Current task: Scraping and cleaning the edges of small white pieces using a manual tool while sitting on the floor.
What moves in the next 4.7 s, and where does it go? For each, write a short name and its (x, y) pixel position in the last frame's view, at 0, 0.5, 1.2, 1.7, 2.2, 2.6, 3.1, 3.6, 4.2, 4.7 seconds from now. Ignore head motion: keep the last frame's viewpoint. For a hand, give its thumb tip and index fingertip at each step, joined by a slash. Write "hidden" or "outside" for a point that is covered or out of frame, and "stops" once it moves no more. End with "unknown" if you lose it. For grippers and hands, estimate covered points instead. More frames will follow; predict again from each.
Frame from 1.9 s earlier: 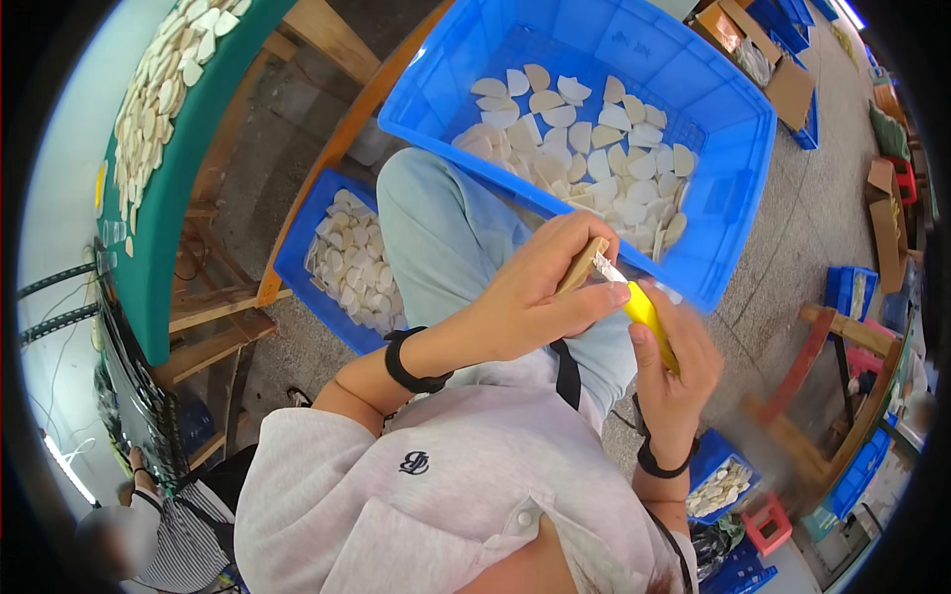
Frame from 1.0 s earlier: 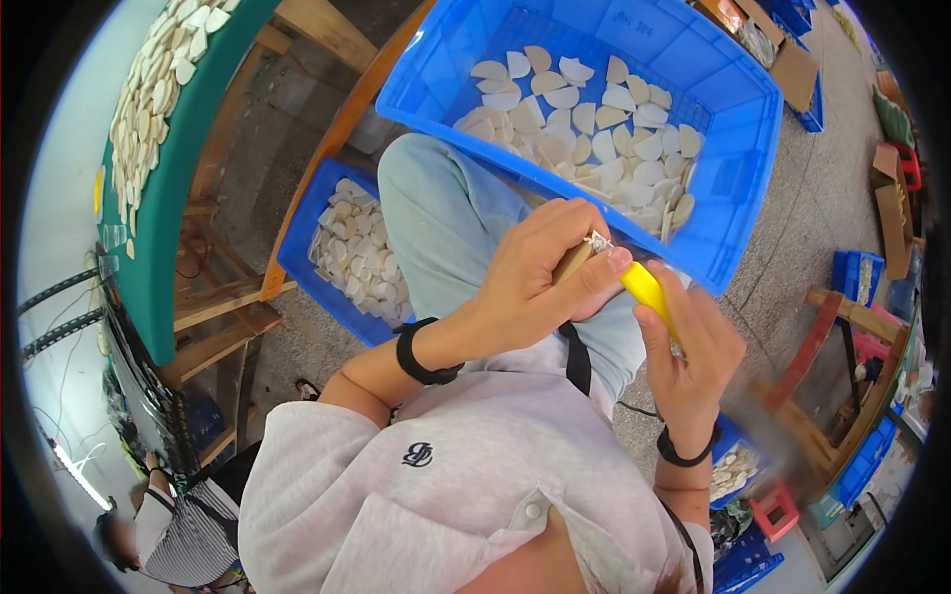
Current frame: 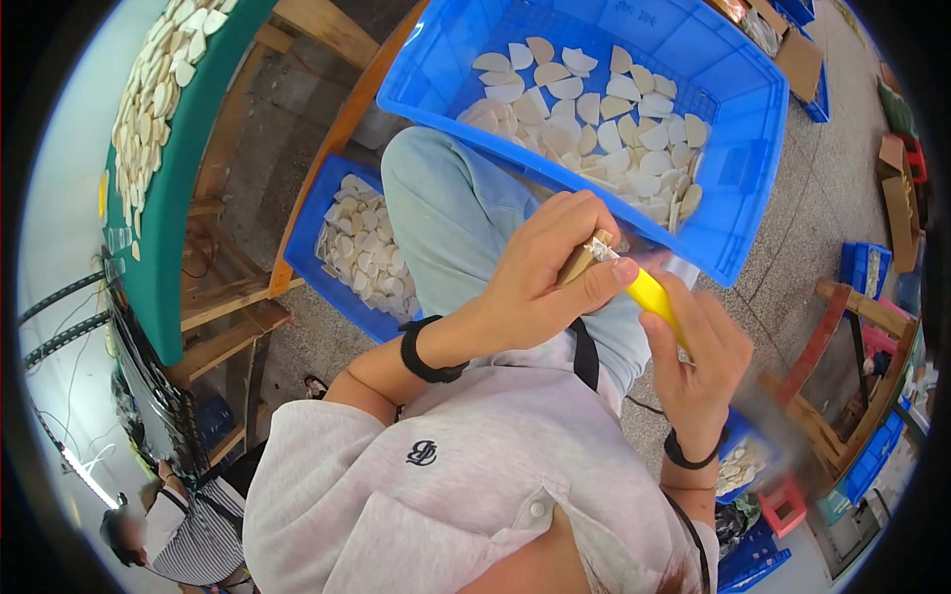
yellow utility knife: (649, 294) (660, 264) (667, 272) (645, 291) (642, 292) (664, 259) (657, 273) (638, 288) (695, 248) (685, 256)
tan half-round piece: (581, 258) (575, 250) (574, 244) (583, 248) (570, 263) (580, 246) (563, 244) (573, 255) (556, 242) (548, 236)
left hand: (630, 273)/(603, 258) (610, 249)/(591, 260) (578, 196)/(588, 255) (628, 274)/(592, 244) (626, 279)/(588, 247) (605, 258)/(585, 268) (573, 184)/(577, 251) (620, 262)/(591, 263) (566, 192)/(561, 247) (549, 161)/(549, 233)
right hand: (640, 319)/(662, 271) (651, 288)/(674, 249) (665, 292)/(682, 256) (636, 318)/(659, 271) (631, 318)/(655, 271) (648, 286)/(672, 249) (652, 297)/(673, 258) (631, 316)/(653, 271) (687, 271)/(705, 242) (681, 275)/(694, 250)

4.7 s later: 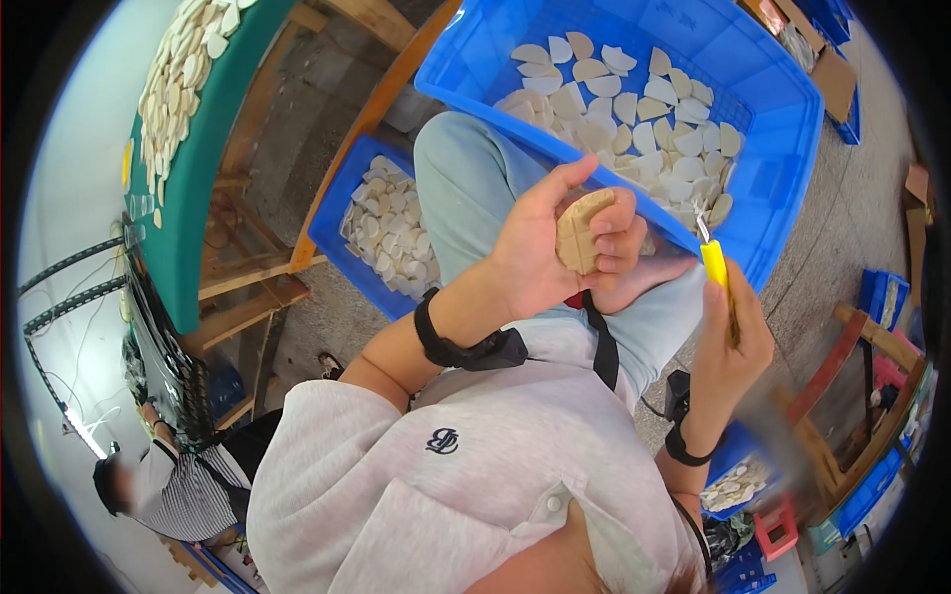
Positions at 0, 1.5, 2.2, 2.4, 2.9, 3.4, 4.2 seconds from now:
yellow utility knife: (715, 264) (708, 251) (713, 248) (708, 232) (704, 231) (767, 275) (792, 282)
tan half-round piece: (582, 232) (608, 230) (545, 190) (445, 166) hidden hidden hidden
left hand: (589, 156)/(585, 228) (618, 229)/(608, 256) (538, 154)/(575, 165) (421, 133)/(448, 121) (224, 2)/outside (696, 92)/(712, 80) (698, 131)/(700, 118)
right hand: (709, 284)/(724, 260) (691, 274)/(716, 245) (711, 267)/(719, 246) (715, 254)/(722, 238) (705, 251)/(711, 229) (766, 292)/(771, 278) (786, 284)/(796, 268)

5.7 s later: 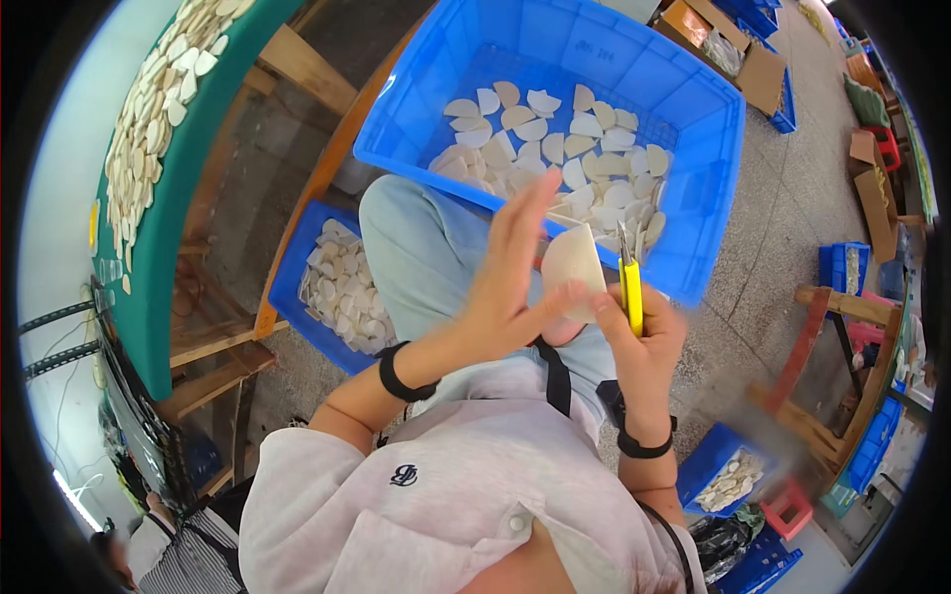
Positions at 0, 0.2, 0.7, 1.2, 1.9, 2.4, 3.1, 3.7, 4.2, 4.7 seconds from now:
yellow utility knife: (632, 285) (630, 284) (608, 299) (601, 297) (592, 295) (583, 302) (581, 306) (640, 274) (619, 286) (587, 308)
white half-round piece: (574, 272) (581, 311) (542, 258) (536, 274) (528, 276) (528, 263) (519, 283) (508, 278) (521, 275) (531, 275)
left hand: (572, 267)/(575, 207) (591, 325)/(604, 265) (554, 264)/(560, 273) (567, 279)/(552, 280) (563, 274)/(544, 281) (532, 249)/(541, 275) (559, 279)/(537, 291) (503, 226)/(518, 279) (521, 231)/(533, 278) (559, 282)/(546, 268)
right hand: (596, 301)/(597, 302) (605, 304)/(601, 300) (606, 319)/(618, 286) unknown

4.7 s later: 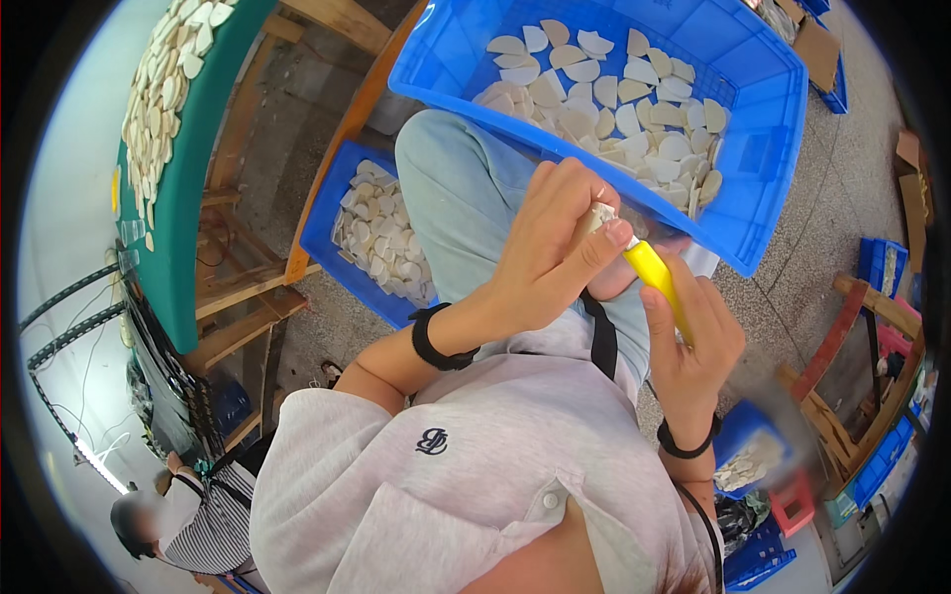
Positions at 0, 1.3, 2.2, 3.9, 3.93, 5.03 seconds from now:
yellow utility knife: (649, 266) (694, 252) (666, 205) (761, 236) (762, 237) (705, 226)
white half-round piece: (591, 223) (568, 225) hidden hidden hidden hidden
white half-round piece: hidden hidden hidden (690, 136) (696, 142) (595, 197)
left hand: (623, 233)/(608, 216) (577, 163)/(576, 219) (127, 112)/(144, 95) (692, 127)/(687, 114) (697, 137)/(692, 122) (612, 228)/(627, 217)
right hand: (641, 291)/(666, 249) (686, 273)/(700, 249) (673, 224)/(672, 204) (752, 249)/(755, 237) (749, 247)/(753, 237) (703, 243)/(690, 227)

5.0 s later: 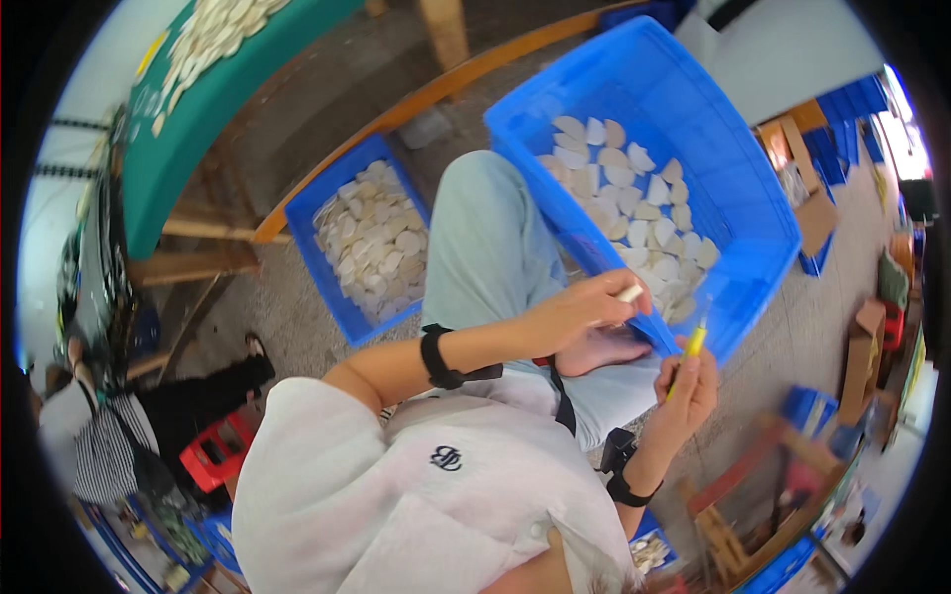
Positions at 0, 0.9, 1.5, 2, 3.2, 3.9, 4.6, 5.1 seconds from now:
yellow utility knife: (694, 343) (657, 353) (648, 348) (653, 346) (685, 347) (652, 356) (693, 344) (679, 350)
white half-round piece: (629, 294) (638, 301) (620, 307) (621, 301) (609, 309) (617, 312) (606, 308) (599, 308)
left hand: (636, 323)/(643, 317) (660, 320)/(646, 311) (648, 319)/(627, 314) (656, 321)/(629, 314) (625, 250)/(612, 312) (643, 327)/(638, 318) (630, 263)/(614, 312) (626, 253)/(602, 305)
right hand: (689, 355)/(681, 340) (646, 368)/(673, 341) (637, 367)/(664, 341) (643, 361)/(669, 336) (676, 361)/(690, 346) (641, 372)/(666, 346) (682, 358)/(698, 343) (673, 365)/(685, 350)

